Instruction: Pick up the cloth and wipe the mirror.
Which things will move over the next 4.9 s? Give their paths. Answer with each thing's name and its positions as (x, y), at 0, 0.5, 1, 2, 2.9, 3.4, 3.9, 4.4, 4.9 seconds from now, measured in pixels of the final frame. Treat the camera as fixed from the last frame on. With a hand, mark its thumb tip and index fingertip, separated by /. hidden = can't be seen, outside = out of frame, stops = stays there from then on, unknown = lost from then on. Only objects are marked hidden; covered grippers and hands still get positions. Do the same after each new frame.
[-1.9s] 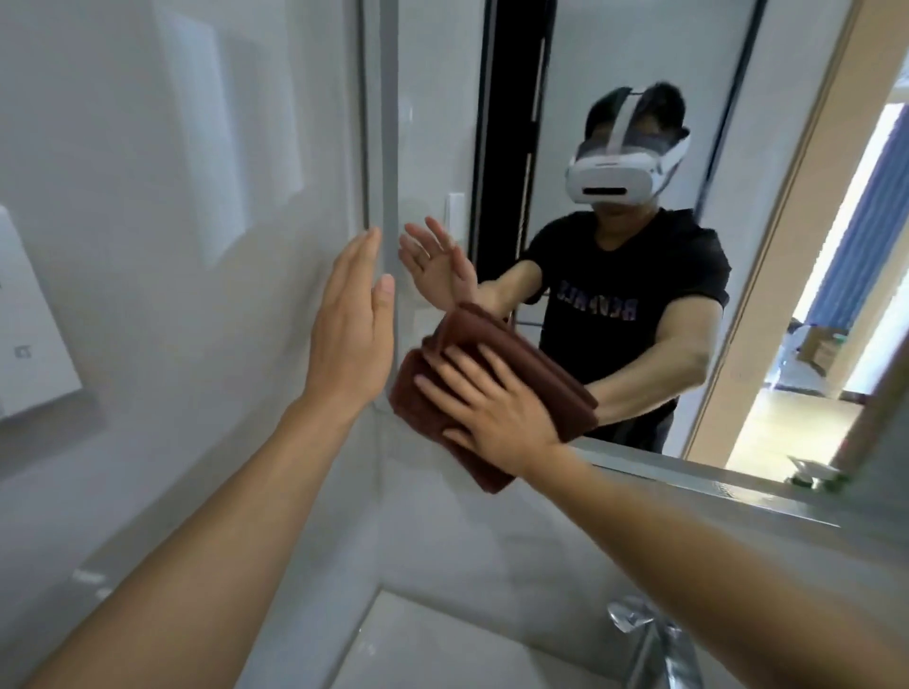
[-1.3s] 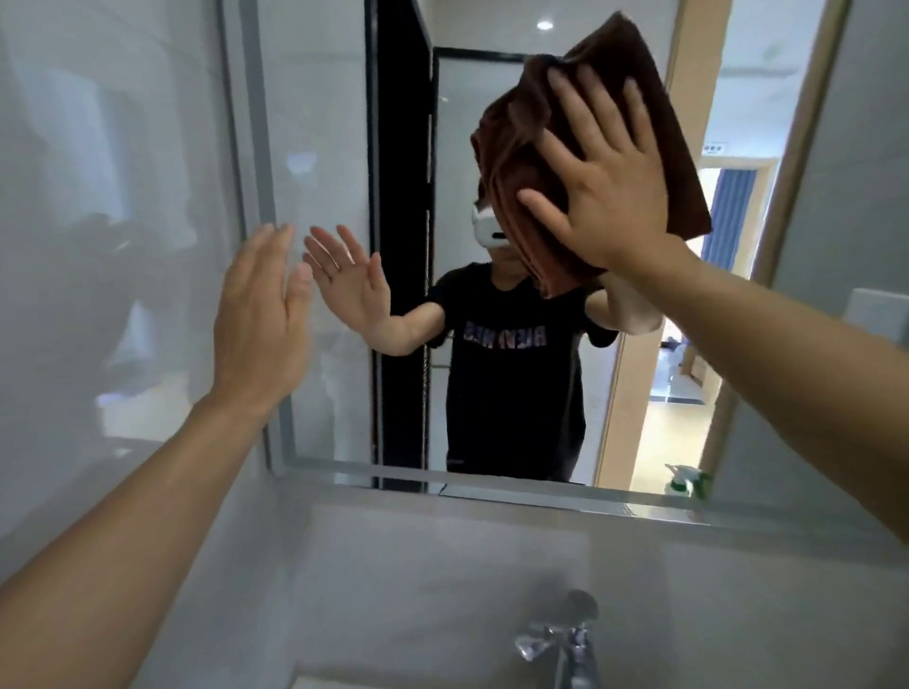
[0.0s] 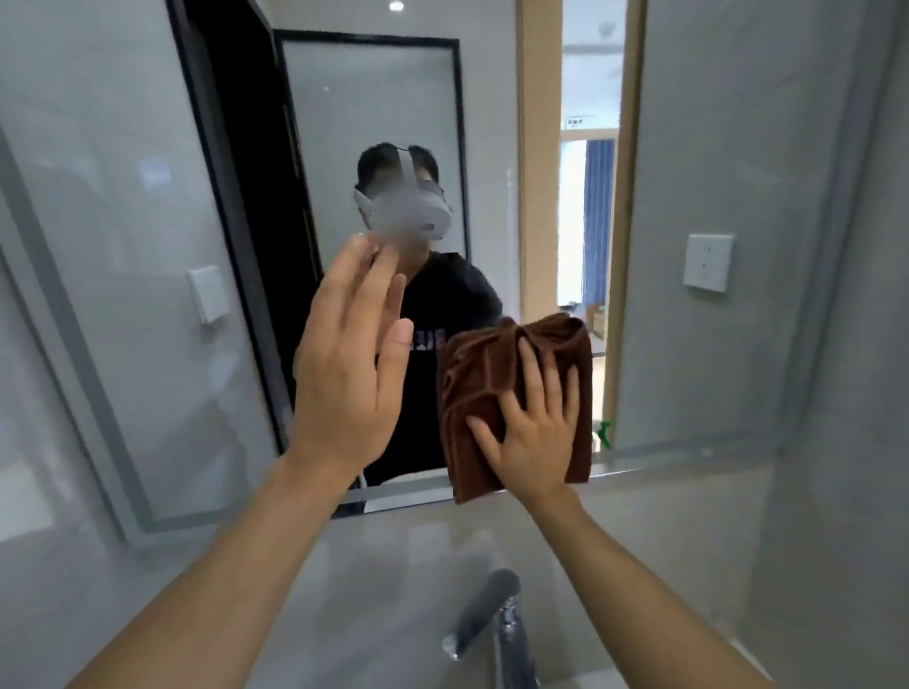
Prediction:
brown cloth: (514, 405) (504, 431) (522, 429) (724, 329) (656, 359) (527, 252) (525, 280) (528, 365) outside
left hand: (393, 310)/(384, 250) (525, 487)/(533, 449) (554, 430)/(540, 381) (761, 339)/(789, 285) (701, 384)/(720, 314) (553, 252)/(523, 175) (504, 229)/(516, 152) (501, 284)/(472, 263) outside
right hand: (473, 405)/(497, 362) (544, 425)/(515, 383) (704, 328)/(664, 284) outside/(891, 132) (833, 357)/(807, 342) (577, 309)/(590, 295) (599, 221)/(578, 205) (586, 263)/(565, 247) (498, 660)/(478, 648)

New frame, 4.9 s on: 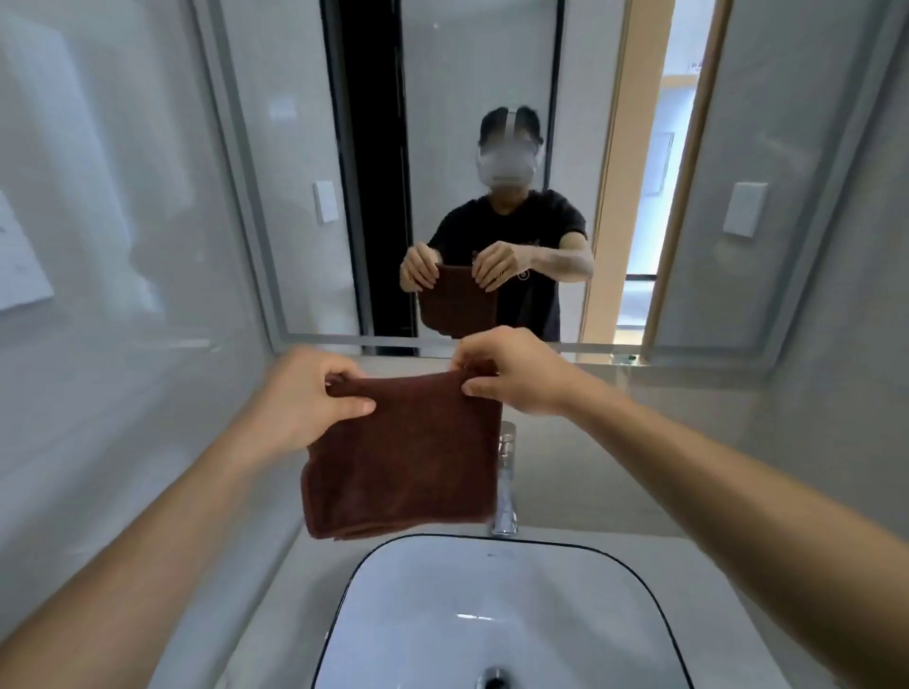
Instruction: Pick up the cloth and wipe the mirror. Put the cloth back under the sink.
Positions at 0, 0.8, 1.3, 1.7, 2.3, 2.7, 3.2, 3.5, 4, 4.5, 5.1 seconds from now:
brown cloth: (406, 455) outside outside stops
white spray bottle with green trigger: hidden outside outside outside outside outside (837, 608) (642, 392) (432, 323) (441, 301) (454, 321)
left hand: (371, 414)/(370, 402) (321, 678)/(322, 656) (453, 548)/(457, 527) (633, 461)/(631, 450) (728, 545)/(723, 554) (752, 614)/(751, 616) (690, 438)/(689, 447) (567, 183)/(582, 218) (335, 34)/(350, 100) (348, 45)/(356, 45) (369, 43)/(372, 50)
right hand: (464, 388)/(454, 382) (420, 687)/(412, 680) (481, 599)/(486, 575) (735, 579)/(743, 547) outside outside (808, 541)/(841, 522) (642, 323)/(645, 290) (418, 233)/(412, 218) (431, 194)/(415, 193) (454, 212)/(429, 217)

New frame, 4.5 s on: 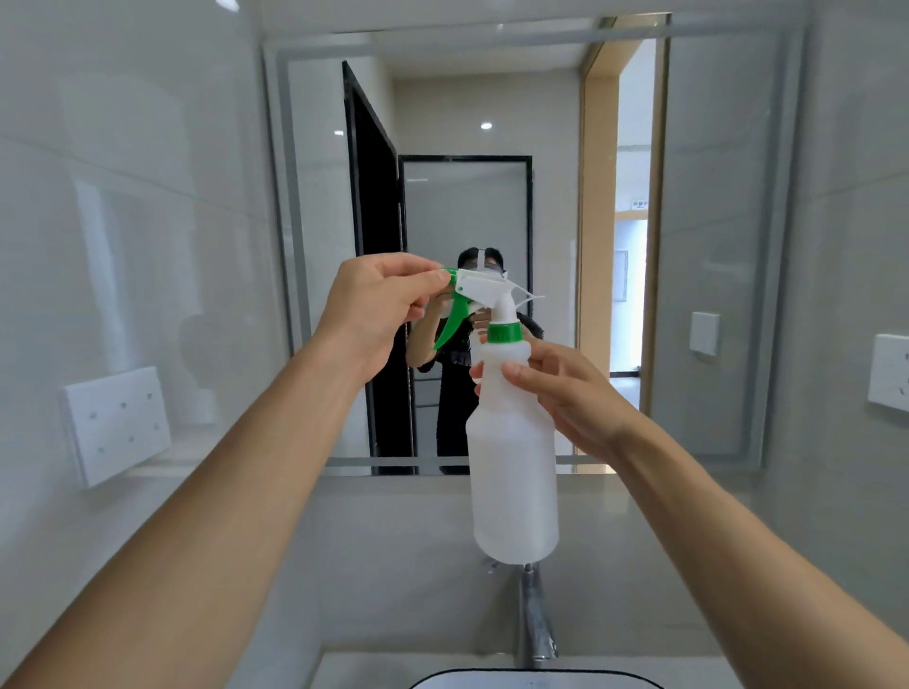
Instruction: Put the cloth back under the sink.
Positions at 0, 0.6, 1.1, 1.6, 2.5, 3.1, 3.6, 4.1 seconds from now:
white spray bottle with green trigger: (511, 443) (524, 459) (520, 445) (515, 429) outside outside outside outside
left hand: (443, 279)/(448, 279) (460, 280)/(462, 285) (461, 403)/(464, 385) (556, 490)/(489, 434) outside unknown
right hand: (500, 368)/(483, 364) (517, 380)/(491, 378) (518, 375)/(506, 356) (516, 375)/(513, 354) outside outside outside outside

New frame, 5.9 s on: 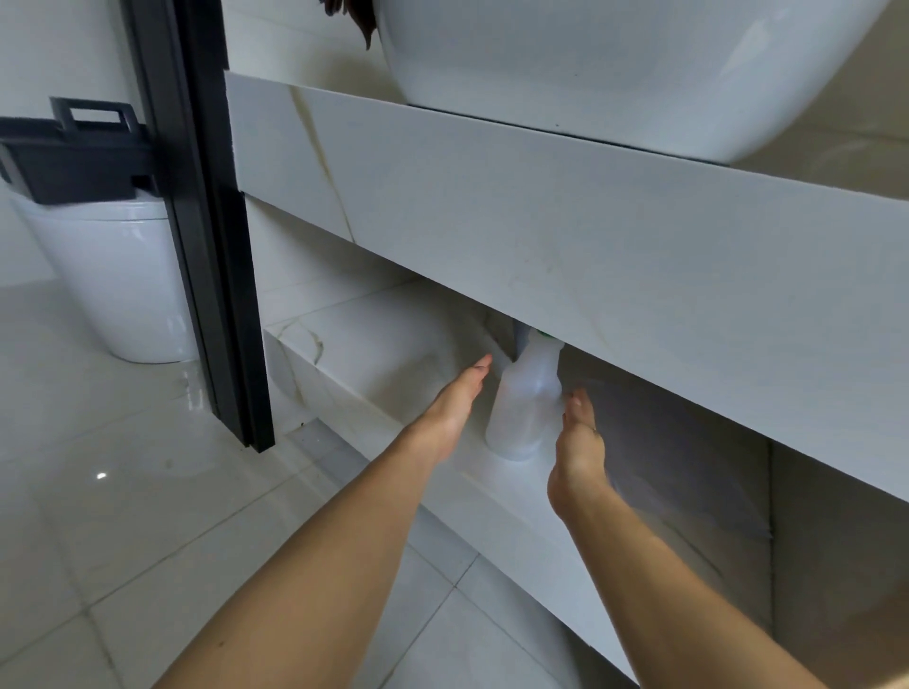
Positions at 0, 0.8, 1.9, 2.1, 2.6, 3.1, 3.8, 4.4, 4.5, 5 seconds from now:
brown cloth: (355, 17) (355, 17) (397, 49) (394, 89) outside outside (155, 206) (327, 372) (347, 380) (417, 382)
left hand: (493, 365)/(490, 354) (121, 87)/(150, 61) outside outside outside outside (108, 82)/(108, 68) (300, 308)/(320, 304) (320, 318)/(340, 316) (401, 318)/(414, 320)
right hand: (576, 401)/(580, 391) (269, 112)/(258, 101) (455, 3)/(448, 34) (424, 14)/(438, 47) outside outside (241, 86)/(210, 67) (388, 353)/(353, 359) (406, 357)/(373, 363) (465, 368)/(451, 361)

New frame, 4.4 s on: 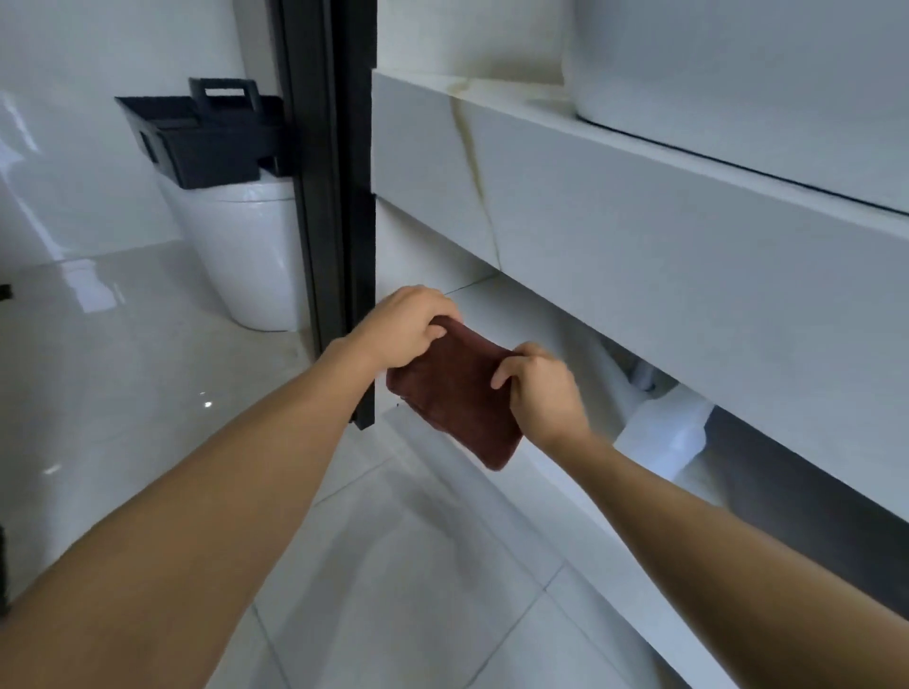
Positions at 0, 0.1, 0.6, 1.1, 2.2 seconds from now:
brown cloth: (457, 392) (475, 400) (535, 398) (541, 409) (547, 396)
left hand: (439, 330)/(458, 326) (456, 338)/(474, 337) (526, 333)/(538, 335) (534, 367)/(534, 364) (541, 378)/(545, 355)
right hand: (528, 388)/(491, 389) (545, 392)/(508, 392) (592, 395)/(575, 382) (558, 406)/(569, 394) (541, 405)/(575, 389)

